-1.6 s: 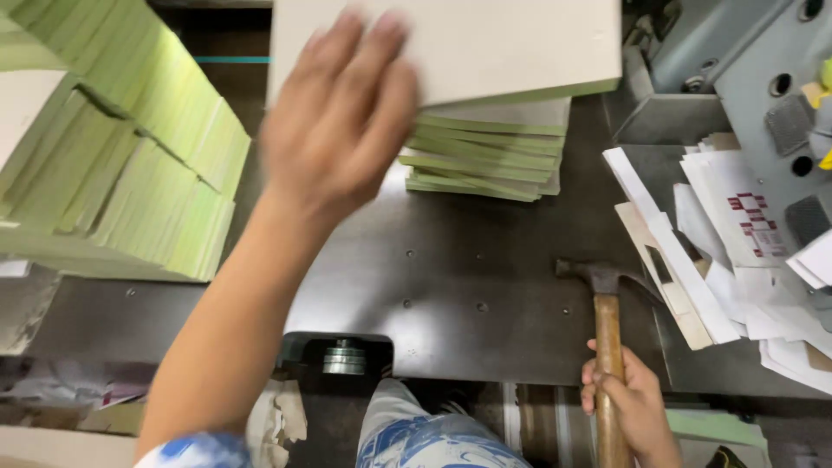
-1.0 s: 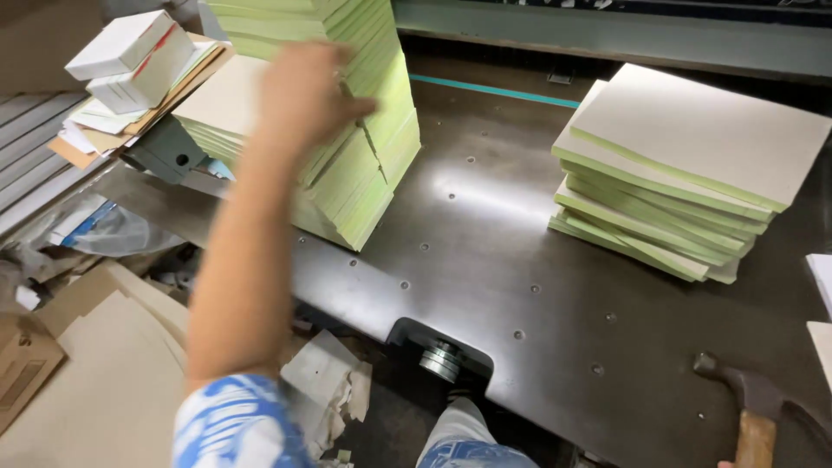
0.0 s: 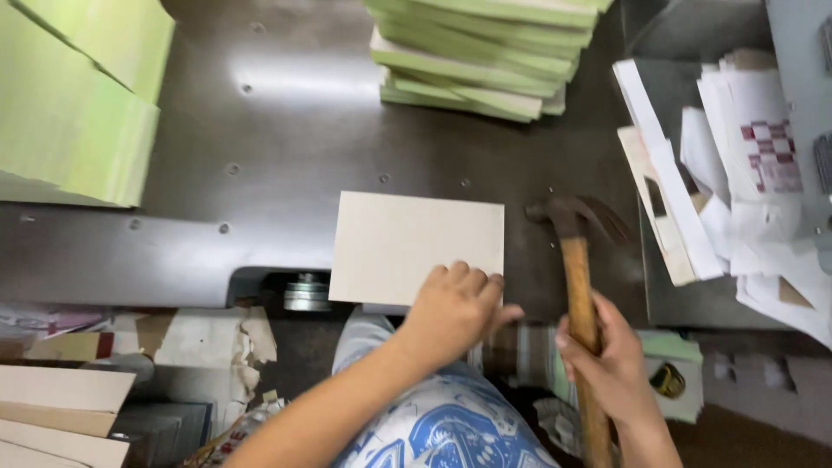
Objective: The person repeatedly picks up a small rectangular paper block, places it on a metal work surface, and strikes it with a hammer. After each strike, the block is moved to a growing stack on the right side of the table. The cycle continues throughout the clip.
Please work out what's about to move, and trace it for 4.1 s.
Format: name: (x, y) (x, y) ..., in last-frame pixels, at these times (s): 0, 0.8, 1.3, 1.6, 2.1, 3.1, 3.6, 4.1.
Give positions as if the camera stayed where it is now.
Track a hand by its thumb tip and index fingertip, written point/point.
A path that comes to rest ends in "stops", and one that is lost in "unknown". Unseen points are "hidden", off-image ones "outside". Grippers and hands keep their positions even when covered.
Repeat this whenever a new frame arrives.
claw hammer with wooden handle: (580, 299) (549, 286) (558, 312) (549, 302) (541, 349) (620, 301) (557, 274) (650, 263)
green-edged paper pad: (417, 250) (433, 237) (432, 233) (428, 230) (429, 220) (410, 203) outside outside
left hand: (506, 311)/(491, 278) (474, 258)/(461, 203) (471, 251)/(458, 197) (470, 248)/(456, 192) (469, 241)/(454, 186) (329, 208)/(361, 179) (427, 48)/outside outside
right hand: (563, 333)/(572, 291) (537, 316)/(548, 319) (525, 346)/(533, 355) (524, 338)/(531, 347) (522, 380)/(533, 392) (588, 335)/(596, 310) (539, 328)/(546, 298) (567, 322)/(562, 299)

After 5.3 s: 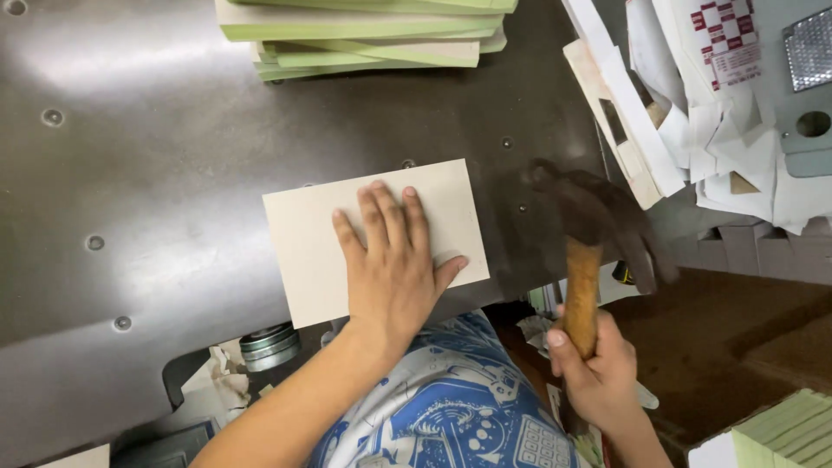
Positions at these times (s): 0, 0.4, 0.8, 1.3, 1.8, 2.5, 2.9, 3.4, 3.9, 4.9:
claw hammer with wooden handle: (582, 283) (553, 259) (525, 256) (565, 299) (587, 321) (571, 302) (565, 244) (540, 238) (542, 246) (545, 269)
green-edged paper pad: (376, 242) (370, 244) (366, 246) (368, 245) (368, 237) (369, 231) (326, 369) outside outside hidden
left hand: (461, 259)/(405, 191) (457, 258)/(419, 190) (451, 259)/(415, 193) (450, 259)/(414, 192) (450, 249)/(411, 184) (455, 286)/(414, 200) (307, 415)/(326, 367) outside unknown
right hand: (552, 330)/(563, 312) (530, 309)/(540, 300) (509, 296)/(521, 299) (535, 345)/(542, 339) (552, 373)/(557, 358) (555, 353)/(555, 349) (546, 287)/(541, 287) (531, 284)/(530, 276) unknown

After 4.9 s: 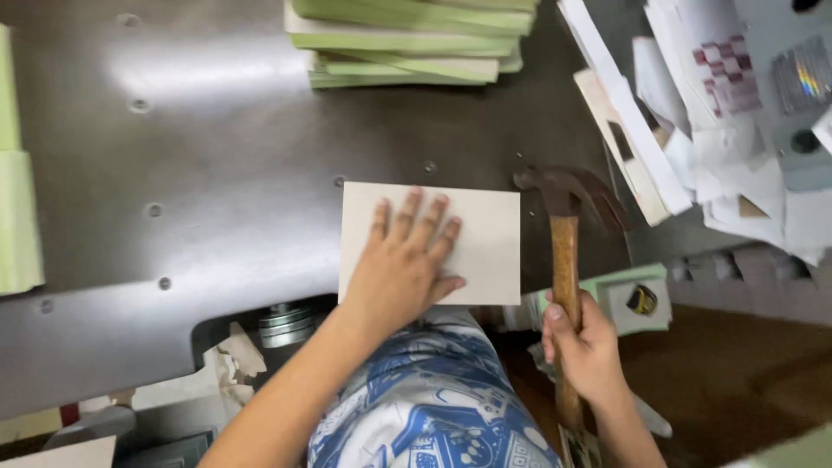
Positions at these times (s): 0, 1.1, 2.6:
claw hammer with wooden handle: (566, 273) (547, 259) (581, 321)
green-edged paper pad: (430, 244) (417, 224) (414, 211)
left hand: (459, 273)/(457, 233) (460, 249)/(441, 187) (459, 240)/(434, 179)
right hand: (551, 305)/(548, 299) (539, 291)/(541, 301) (562, 369)/(559, 361)

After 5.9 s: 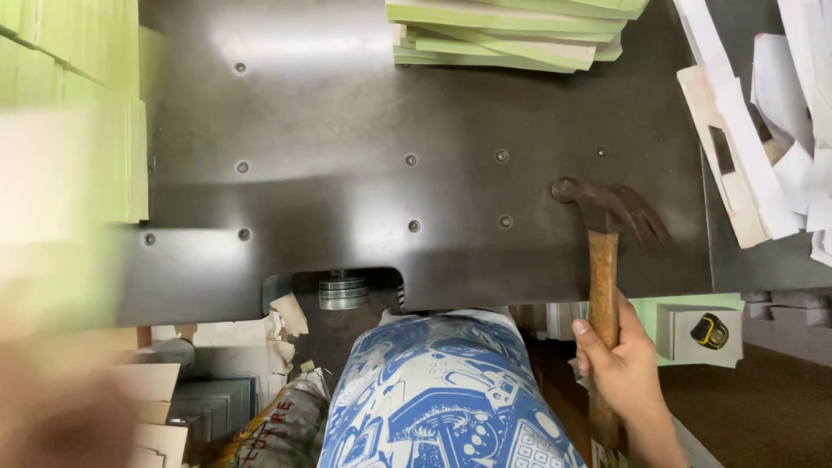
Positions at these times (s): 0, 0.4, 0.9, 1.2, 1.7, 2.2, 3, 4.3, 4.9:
claw hammer with wooden handle: (603, 292) (612, 279) (609, 244) (587, 236) (625, 262) (600, 263) (614, 294) (655, 278) (666, 264)
green-edged paper pad: (55, 221) (439, 220) (462, 209) (457, 211) (463, 198) (455, 198) (454, 184) hidden hidden
left hand: (282, 343)/(245, 305) (501, 293)/(495, 252) (534, 251)/(524, 193) (529, 251)/(519, 193) (528, 237)/(516, 179) (525, 232)/(512, 175) (523, 216)/(509, 157) unknown
right hand: (576, 323)/(595, 286) (586, 320)/(595, 299) (592, 294)/(611, 272) (580, 289)/(597, 267) (602, 308)/(613, 296) (587, 311)/(598, 298) (592, 343)/(600, 330) (606, 300)/(615, 283) (637, 279)/(636, 290)

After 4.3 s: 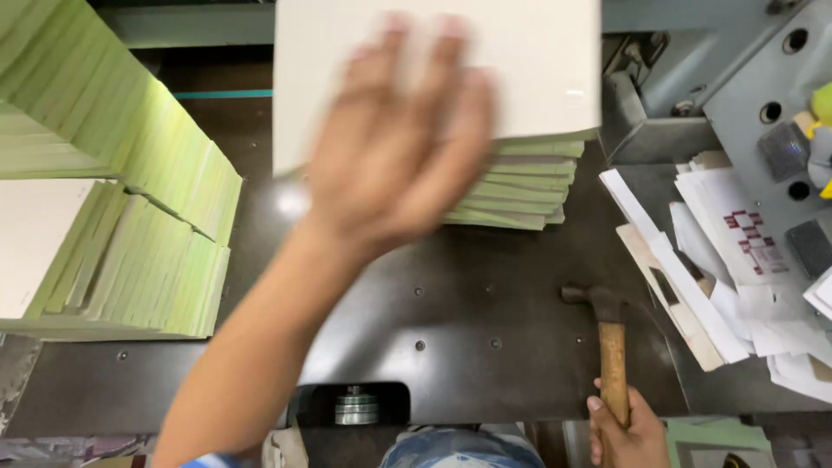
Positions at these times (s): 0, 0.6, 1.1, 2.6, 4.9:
claw hammer with wooden handle: (612, 361) (618, 350) (601, 312) (585, 277) (585, 277)
green-edged paper pad: (435, 72) (459, 71) (459, 71) (469, 108) (432, 105)
green-edged paper pad: (39, 244) (39, 244) (39, 244) hidden outside
uneven stack of green-edged paper pads: (501, 179) (501, 179) (501, 179) (465, 148) (460, 216)
left hand: (449, 123)/(466, 76) (400, 140)/(333, 82) (305, 101)/(338, 82) (359, 132)/(396, 124) (99, 305)/(54, 270)
right hand: (591, 396)/(598, 382) (611, 375)/(617, 389) (594, 288)/(618, 289) (527, 217)/(542, 176) (627, 276)/(639, 252)

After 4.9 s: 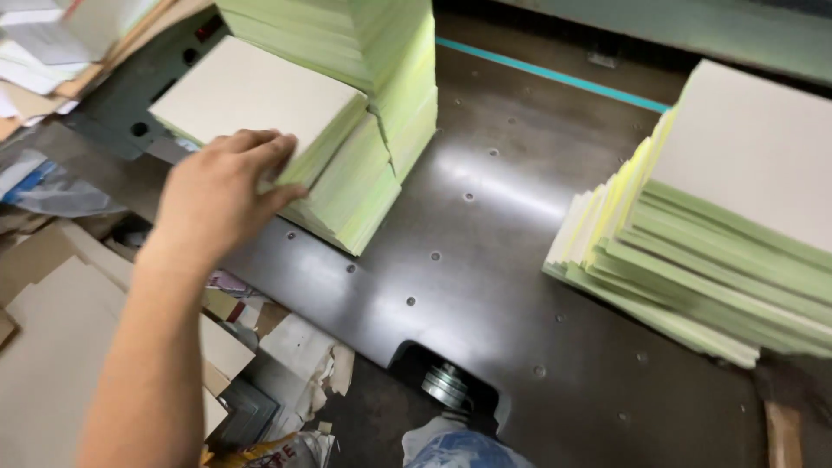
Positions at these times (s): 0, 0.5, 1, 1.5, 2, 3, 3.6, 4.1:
claw hammer with wooden handle: (783, 426) outside outside outside (705, 436) outside outside outside
green-edged paper pad: (260, 107) (390, 205) (498, 288) (590, 358) (588, 368) stops
right hand: (768, 428)/(799, 411) outside/(692, 455) outside outside outside outside outside outside

